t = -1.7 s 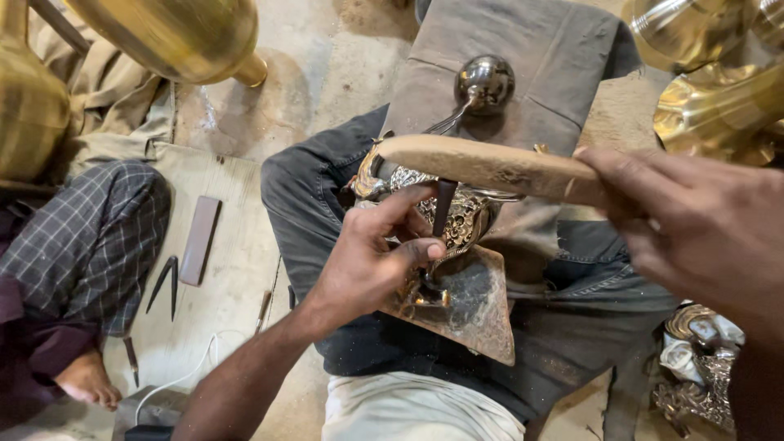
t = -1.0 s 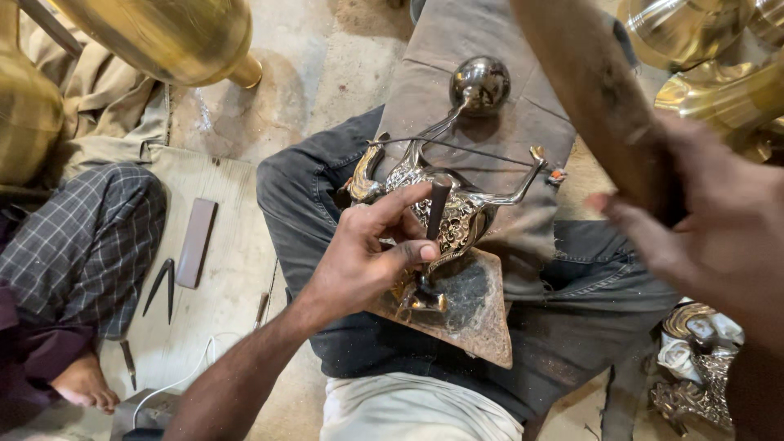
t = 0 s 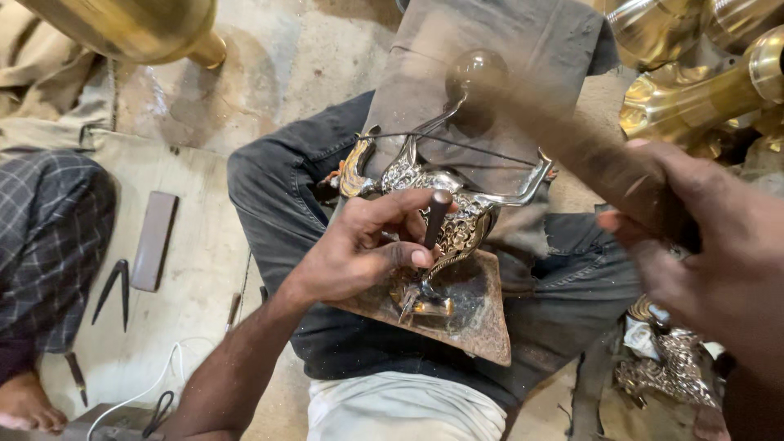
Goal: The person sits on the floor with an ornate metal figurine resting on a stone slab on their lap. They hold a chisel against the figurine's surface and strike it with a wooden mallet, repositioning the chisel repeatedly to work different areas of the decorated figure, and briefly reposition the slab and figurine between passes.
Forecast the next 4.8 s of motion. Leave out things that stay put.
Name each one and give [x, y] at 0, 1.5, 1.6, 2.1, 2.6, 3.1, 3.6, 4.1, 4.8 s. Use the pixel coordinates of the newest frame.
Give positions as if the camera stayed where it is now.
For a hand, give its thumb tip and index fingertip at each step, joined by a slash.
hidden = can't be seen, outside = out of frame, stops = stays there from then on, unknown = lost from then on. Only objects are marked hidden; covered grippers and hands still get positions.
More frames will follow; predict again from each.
wooden mallet stick: [570, 147] [731, 242] [621, 241] [641, 219] [679, 194] [721, 127] [744, 74] [695, 105] [699, 44]
dark metal chisel: [432, 229] [536, 248] [525, 250] [506, 234] [500, 232] [486, 230] [474, 227] [468, 224] [459, 218]
left hand: [423, 260]/[442, 204] [502, 264]/[556, 226] [497, 262]/[556, 226] [458, 246]/[535, 203] [453, 246]/[521, 202] [445, 246]/[497, 197] [444, 241]/[481, 195] [433, 238]/[469, 192] [437, 237]/[461, 195]
right hand: [615, 225]/[613, 149] [660, 253]/[706, 234] [674, 241]/[688, 228] [711, 211]/[741, 190] [731, 198]/[749, 166] [702, 180]/[752, 128] [696, 183]/[769, 128] [694, 177]/[712, 115] [672, 164]/[705, 107]

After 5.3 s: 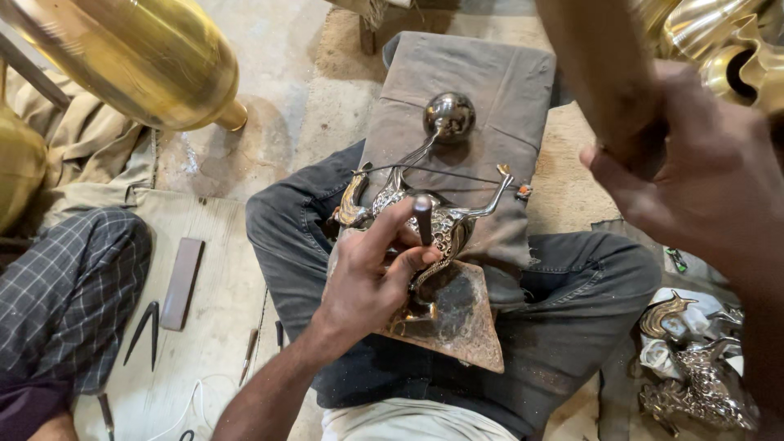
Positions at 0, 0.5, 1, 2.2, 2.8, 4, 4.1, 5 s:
wooden mallet stick: [598, 67] [571, 93] [514, 124] [492, 167] [475, 160] [614, 217] [608, 224] [620, 276]
dark metal chisel: [425, 228] [419, 231] [416, 234] [404, 240] [396, 237] [473, 223] [486, 226] [523, 253]
left hand: [414, 251]/[421, 201] [419, 253]/[415, 203] [414, 256]/[411, 205] [413, 260]/[395, 209] [411, 264]/[391, 209] [461, 245]/[487, 194] [469, 243]/[504, 195] [489, 255]/[545, 239]
right hand: [596, 158]/[620, 92] [586, 146]/[593, 94] [571, 153]/[573, 110] [582, 165]/[546, 135] [565, 151]/[535, 121] [582, 256]/[613, 247] [575, 271]/[592, 258] [563, 330]/[587, 304]

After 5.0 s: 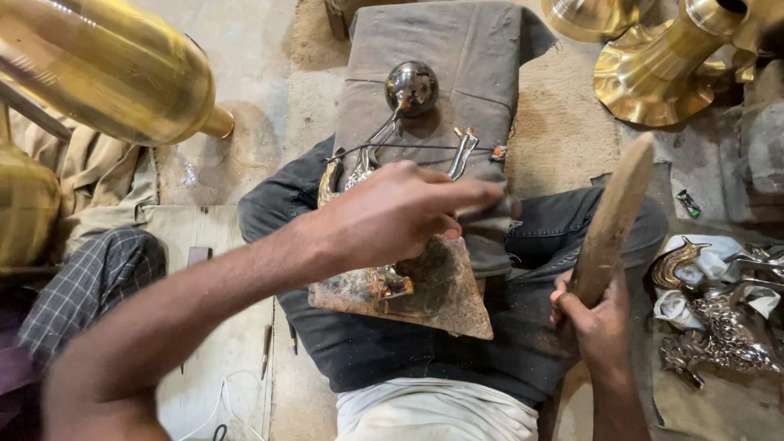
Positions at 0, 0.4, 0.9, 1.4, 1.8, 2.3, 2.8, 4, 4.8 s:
wooden mallet stick: [610, 227] [675, 253] [578, 250] [596, 247] [591, 243] [672, 231] [579, 234] [694, 245] [632, 229]
dark metal chisel: [488, 213] [498, 233] [495, 229] [491, 227] [491, 223] [492, 215] [490, 209] [488, 202] [479, 198]
left hand: [455, 221]/[506, 196] [445, 234]/[510, 216] [437, 227]/[515, 212] [447, 228]/[509, 208] [448, 222]/[511, 207] [465, 226]/[510, 198] [447, 205]/[508, 192] [455, 207]/[508, 186] [448, 205]/[493, 176]
right hand: [556, 289]/[579, 260] [573, 277]/[591, 272] [559, 266]/[572, 263] [559, 260]/[582, 273] [558, 256]/[576, 256] [575, 244]/[588, 247] [567, 255]/[592, 242] [600, 244]/[623, 233] [593, 255]/[624, 229]

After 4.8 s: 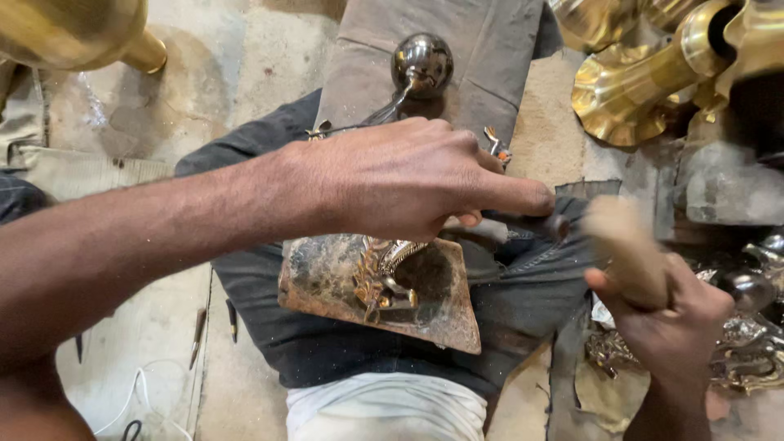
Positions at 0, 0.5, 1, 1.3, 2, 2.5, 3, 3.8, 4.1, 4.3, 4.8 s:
wooden mallet stick: [628, 257] [747, 260] outside outside outside outside [771, 235] [486, 339] stops
dark metal chisel: [521, 222] [509, 213] [508, 199] [513, 189] [513, 184] [513, 179] [516, 180] [522, 121] [453, 87] [302, 122] [167, 237]
ornate metal horse figurine: [398, 227] [398, 227] [398, 227] [398, 227] [398, 227] [398, 227] [398, 227] [366, 178] [359, 185] [372, 206] [391, 227]
left hand: [478, 222]/[545, 202] [476, 213]/[539, 194] [452, 187]/[541, 174] [478, 189]/[552, 172] [469, 179]/[550, 159] [474, 179]/[544, 158] [463, 169]/[543, 160] [515, 171]/[484, 160] [466, 133]/[463, 134] [374, 159]/[345, 180] [272, 243]/[246, 265]
right hand: [585, 276]/[621, 256] [655, 282]/[696, 269] [685, 293]/[716, 282] [703, 295]/[730, 312] [693, 276]/[723, 281] [736, 281]/[750, 284] [668, 277]/[723, 255] [531, 264]/[539, 254] [495, 195]/[486, 178] [459, 173]/[450, 145] [443, 161]/[449, 110]

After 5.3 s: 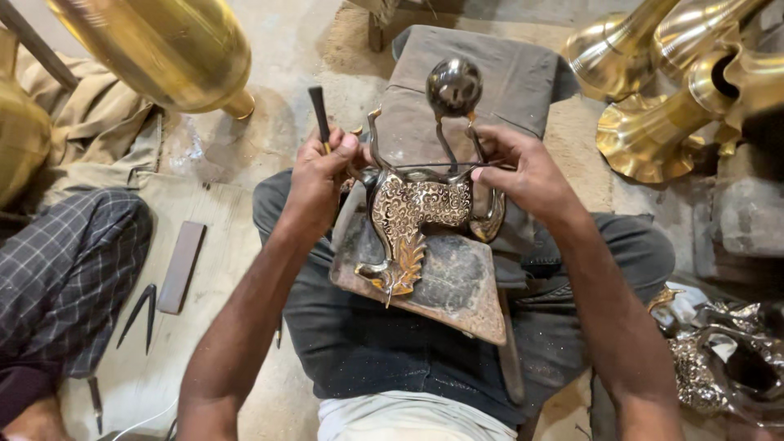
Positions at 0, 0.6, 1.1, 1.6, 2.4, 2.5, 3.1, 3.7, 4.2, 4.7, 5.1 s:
wooden mallet stick: [508, 343] [526, 306] [593, 189] [243, 66] [287, 111] [246, 86] [282, 113] [270, 104] [288, 124] [290, 122] [338, 104]
dark metal chisel: [321, 123] [299, 146] [336, 196] [330, 205] [339, 204] [338, 200] [347, 207] [349, 204] [352, 206] [360, 210] [365, 217]
left hand: [357, 127]/[341, 136] [309, 159]/[312, 153] [349, 218]/[340, 186] [344, 217]/[327, 190] [355, 216]/[338, 187] [354, 218]/[339, 188] [358, 220]/[351, 193] [356, 217]/[349, 189] [356, 216]/[353, 190] [363, 219]/[360, 187] [363, 226]/[369, 204]
right hand: [474, 174]/[465, 132] [517, 265]/[524, 264] [578, 217]/[656, 179] [418, 108]/[386, 77] [407, 97]/[381, 76] [407, 92]/[376, 61] [415, 95]/[386, 69] [404, 123]/[372, 81] [444, 123]/[402, 111] [432, 114]/[393, 94] [455, 137]/[434, 107]

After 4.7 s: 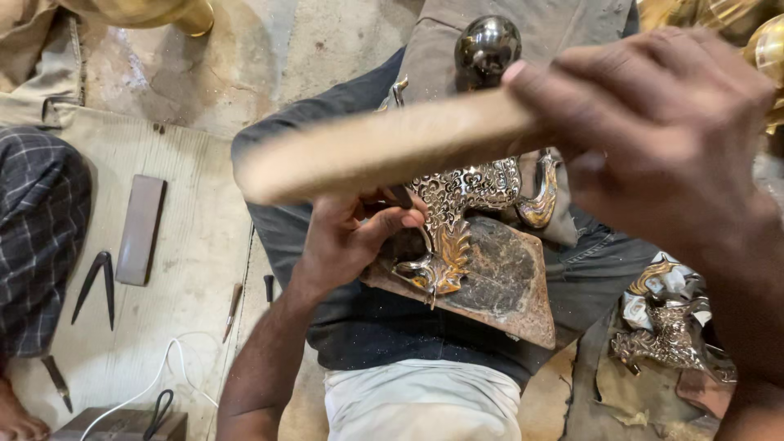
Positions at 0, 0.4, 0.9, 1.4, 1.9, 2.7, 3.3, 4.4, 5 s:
wooden mallet stick: [410, 141] [442, 92] [501, 60] [506, 76] [449, 78] [533, 87] [493, 110] [484, 154] [510, 130]
dark metal chisel: [402, 200] [404, 206] [405, 208] [409, 208] [409, 205] [426, 210] [432, 209] [447, 210] [455, 206]
left hand: [404, 210]/[402, 171] [400, 217]/[410, 190] [402, 218]/[405, 186] [404, 217]/[412, 188] [411, 221]/[413, 184] [422, 228]/[426, 191] [433, 229]/[434, 202] [445, 233]/[454, 176] [451, 235]/[458, 174]
right hand: [556, 102]/[518, 71] [556, 126]/[548, 85] [567, 125]/[553, 99] [553, 147]/[561, 73] [553, 146]/[580, 82] [560, 148]/[582, 82] [577, 145]/[575, 111] [576, 159]/[588, 119] [573, 161]/[587, 119]

